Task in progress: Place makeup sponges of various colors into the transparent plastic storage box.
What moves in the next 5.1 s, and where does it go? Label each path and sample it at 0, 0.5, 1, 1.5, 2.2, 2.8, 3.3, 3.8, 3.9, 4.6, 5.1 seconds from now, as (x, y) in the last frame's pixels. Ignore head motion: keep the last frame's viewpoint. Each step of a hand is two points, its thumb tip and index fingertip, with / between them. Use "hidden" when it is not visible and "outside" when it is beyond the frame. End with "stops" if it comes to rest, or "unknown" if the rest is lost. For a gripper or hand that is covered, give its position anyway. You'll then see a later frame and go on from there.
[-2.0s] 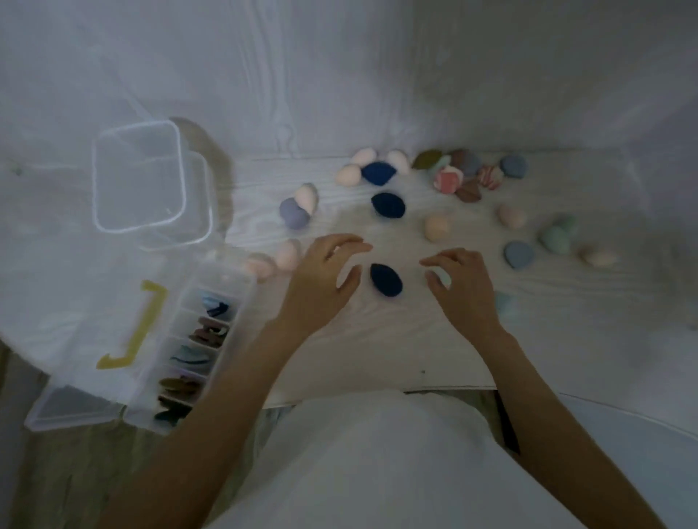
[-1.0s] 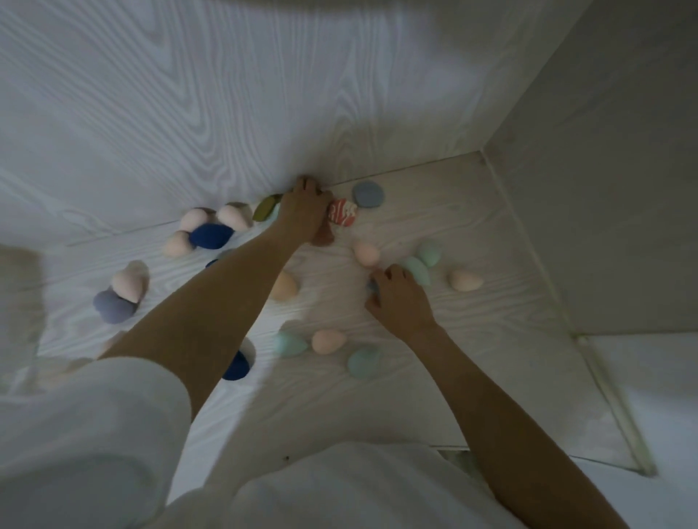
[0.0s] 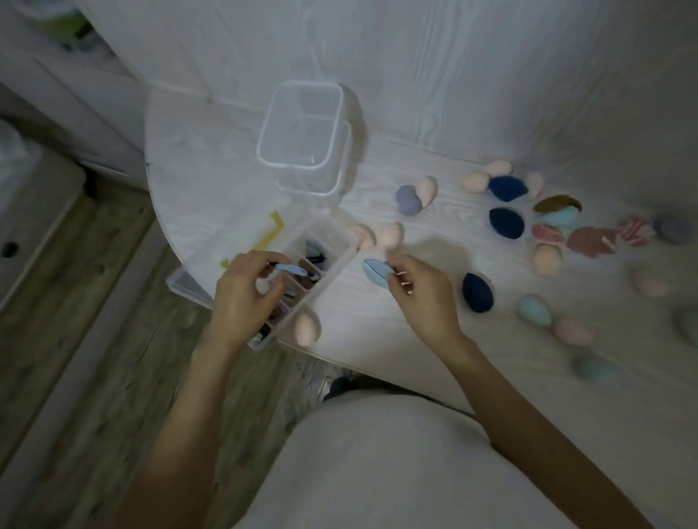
blue round powder puff: (378, 273) (298, 250) (299, 254) (282, 263) (283, 289) (290, 286) (290, 286) (290, 286) (290, 286) hidden hidden
blue round powder puff: (290, 269) (262, 276) (258, 269) (270, 291) (276, 292) (282, 293) (282, 293) (282, 293) (282, 293) hidden hidden
blue round powder puff: (673, 227) (673, 227) (673, 227) (673, 227) (673, 227) (673, 227) (673, 227) (591, 249) (579, 255) (424, 277) (304, 262)
red and white striped powder puff: (635, 230) (635, 230) (635, 230) (635, 230) (635, 230) (635, 230) (635, 230) (569, 247) (557, 252) stops
left hand: (282, 273)/(286, 262) (254, 282)/(263, 271) (252, 274)/(257, 263) (263, 280)/(263, 274) (275, 305)/(274, 287) (383, 278)/(389, 268) (520, 278)/(511, 248) (497, 284)/(498, 262) (499, 284)/(495, 263) (349, 277)/(350, 264) (285, 302)/(280, 289)
right hand: (391, 275)/(386, 267) (314, 246)/(314, 239) (314, 250)/(311, 243) (293, 268)/(298, 265) (293, 289)/(296, 293) (437, 308)/(427, 299) (665, 261)/(664, 239) (597, 261)/(585, 236) (581, 265)/(579, 240) (432, 279)/(429, 265) (305, 268)/(311, 258)

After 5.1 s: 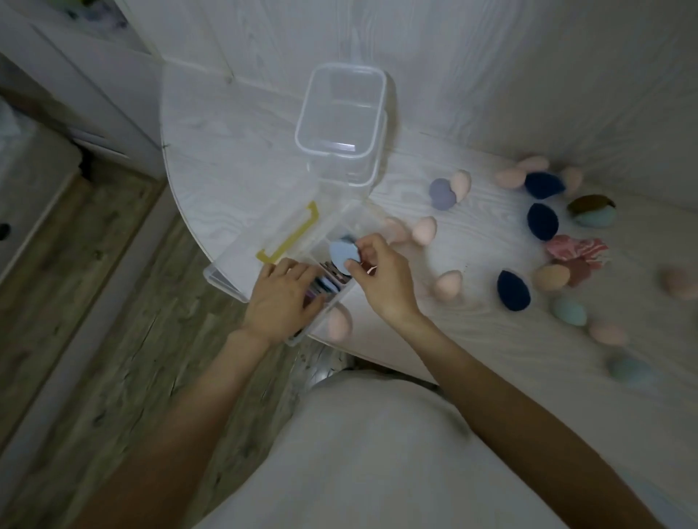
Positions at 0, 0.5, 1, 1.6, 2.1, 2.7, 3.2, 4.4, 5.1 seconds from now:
blue round powder puff: (345, 255) (319, 278) (323, 282) (320, 286) (323, 281) (323, 281) hidden hidden hidden
pink patterned powder puff: (563, 247) (563, 247) (563, 247) (563, 247) (563, 247) (564, 249) (560, 245) (362, 234) (374, 242)
red and white striped powder puff: (592, 251) (592, 251) (592, 251) (592, 251) (592, 251) (588, 251) (578, 248) (372, 224) (377, 239)
left hand: (324, 296)/(315, 282) (314, 302)/(310, 287) (328, 300)/(308, 277) (327, 302)/(309, 275) (402, 288)/(407, 271) (561, 251)/(579, 237) (563, 243)/(557, 241) (351, 246)/(358, 237) (363, 240)/(374, 235)
right hand: (347, 261)/(354, 252) (331, 289)/(323, 274) (338, 286)/(338, 279) (335, 287)/(336, 287) (424, 285)/(415, 274) (637, 294)/(620, 252) (613, 245)/(604, 240) (376, 214)/(384, 217) (487, 219)/(482, 217)

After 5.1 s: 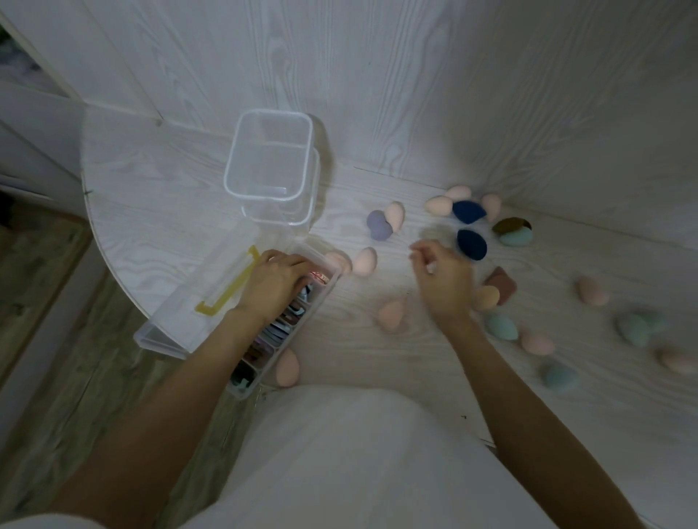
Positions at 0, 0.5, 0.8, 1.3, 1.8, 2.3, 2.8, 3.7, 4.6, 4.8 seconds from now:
dusty rose powder puff: (502, 286) (496, 277) (454, 255) (370, 266) (378, 295) (378, 295) (378, 295) (378, 295) (317, 266) (320, 269)
dusty rose powder puff: hidden (495, 272) (456, 242) (375, 247) (410, 222) (418, 218) (325, 265) (324, 269) hidden hidden
right hand: (416, 251)/(412, 249) (496, 266)/(508, 266) (464, 253)/(462, 245) (385, 253)/(385, 248) (416, 232)/(417, 229) (419, 225)/(422, 223) (322, 266)/(327, 262) (372, 263)/(369, 260) (328, 276)/(328, 275) (329, 271)/(331, 275)

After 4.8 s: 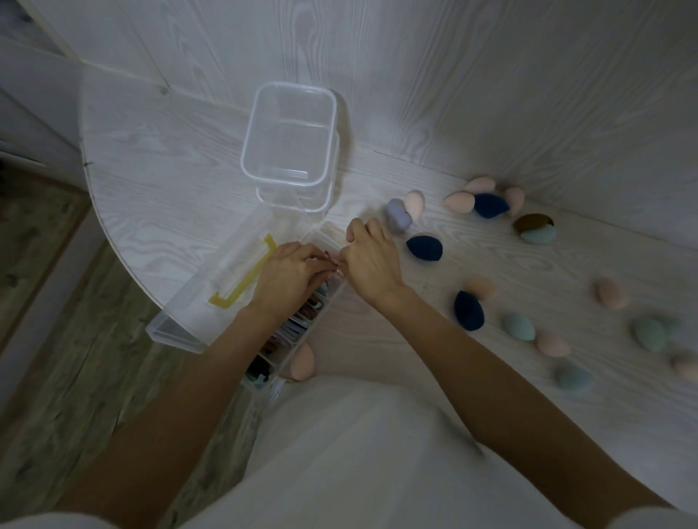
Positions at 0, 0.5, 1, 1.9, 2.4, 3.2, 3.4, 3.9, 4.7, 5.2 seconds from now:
olive green powder puff: (532, 222) (532, 222) (532, 222) (485, 248) (351, 279) (344, 280) (336, 282) (322, 285) (308, 293) (309, 296)
left hand: (331, 273)/(330, 272) (332, 273)/(329, 269) (353, 270)/(353, 258) (349, 282)/(345, 257) (318, 319)/(304, 286) (300, 315)/(295, 291) (304, 318)/(302, 294) (299, 317)/(292, 307) (320, 322)/(292, 295) (320, 324)/(296, 290)
right hand: (346, 263)/(348, 267) (333, 257)/(331, 261) (420, 260)/(406, 252) (479, 262)/(476, 252) (357, 284)/(357, 262) (355, 281)/(350, 267) (345, 285)/(338, 266) (330, 287)/(329, 272) (314, 297)/(318, 288) (316, 295)/(319, 295)

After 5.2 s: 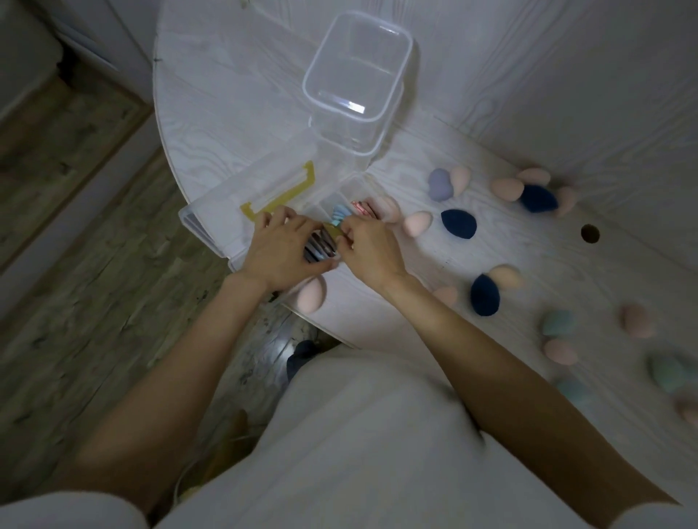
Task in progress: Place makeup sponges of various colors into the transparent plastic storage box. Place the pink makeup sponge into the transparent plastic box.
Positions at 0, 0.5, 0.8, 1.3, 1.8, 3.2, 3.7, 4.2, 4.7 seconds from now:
clear compartment box with yellow handle: (318, 240) (318, 240) (318, 240) (318, 240) (318, 240) (318, 238) (300, 220) (291, 181) (287, 178)
left hand: (338, 259)/(322, 226) (317, 229)/(321, 230) (310, 230)/(311, 232) (309, 230)/(314, 218) (262, 197)/(275, 192) (317, 282)/(315, 239) (270, 261)/(289, 222) (299, 167)/(282, 152) (342, 97)/(309, 83)
right hand: (341, 234)/(344, 235) (338, 231)/(346, 217) (340, 241)/(336, 237) (339, 236)/(338, 229) (338, 231)/(336, 222) (399, 253)/(398, 222) (366, 243)/(348, 211) (395, 108)/(395, 122) (379, 94)/(390, 97)

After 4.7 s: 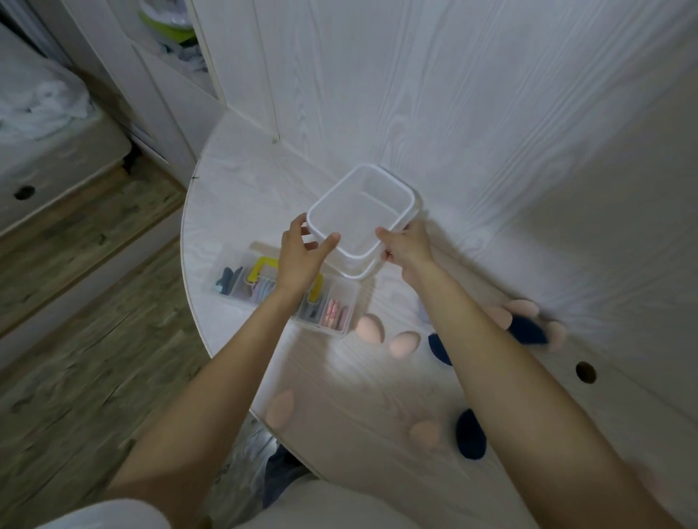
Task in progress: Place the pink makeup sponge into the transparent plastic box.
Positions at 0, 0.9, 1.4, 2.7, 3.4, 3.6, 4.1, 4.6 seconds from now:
clear plastic box with white-rimmed lid: (361, 218) (325, 288) (350, 340) (315, 384) (316, 382) (313, 383) (336, 377) (325, 401)
pink egg-shaped makeup sponge: (425, 433) (425, 433) (425, 433) (425, 433) (425, 433) (425, 433) (419, 440) (342, 404)
pink egg-shaped makeup sponge: (280, 409) (280, 409) (280, 409) (275, 402) (273, 403) (272, 403) (300, 411) (295, 426)
left hand: (337, 233)/(312, 216) (304, 311)/(278, 269) (293, 337)/(306, 300) (254, 403)/(284, 381) (278, 408)/(284, 386) (261, 426)/(281, 392) (305, 428)/(309, 388) (303, 447)/(308, 398)
right hand: (372, 228)/(384, 228) (356, 302)/(365, 269) (400, 293)/(414, 247) (357, 362)/(359, 311) (359, 355)/(364, 306) (356, 358)/(361, 312) (424, 436)/(403, 403) (342, 414)/(340, 394)

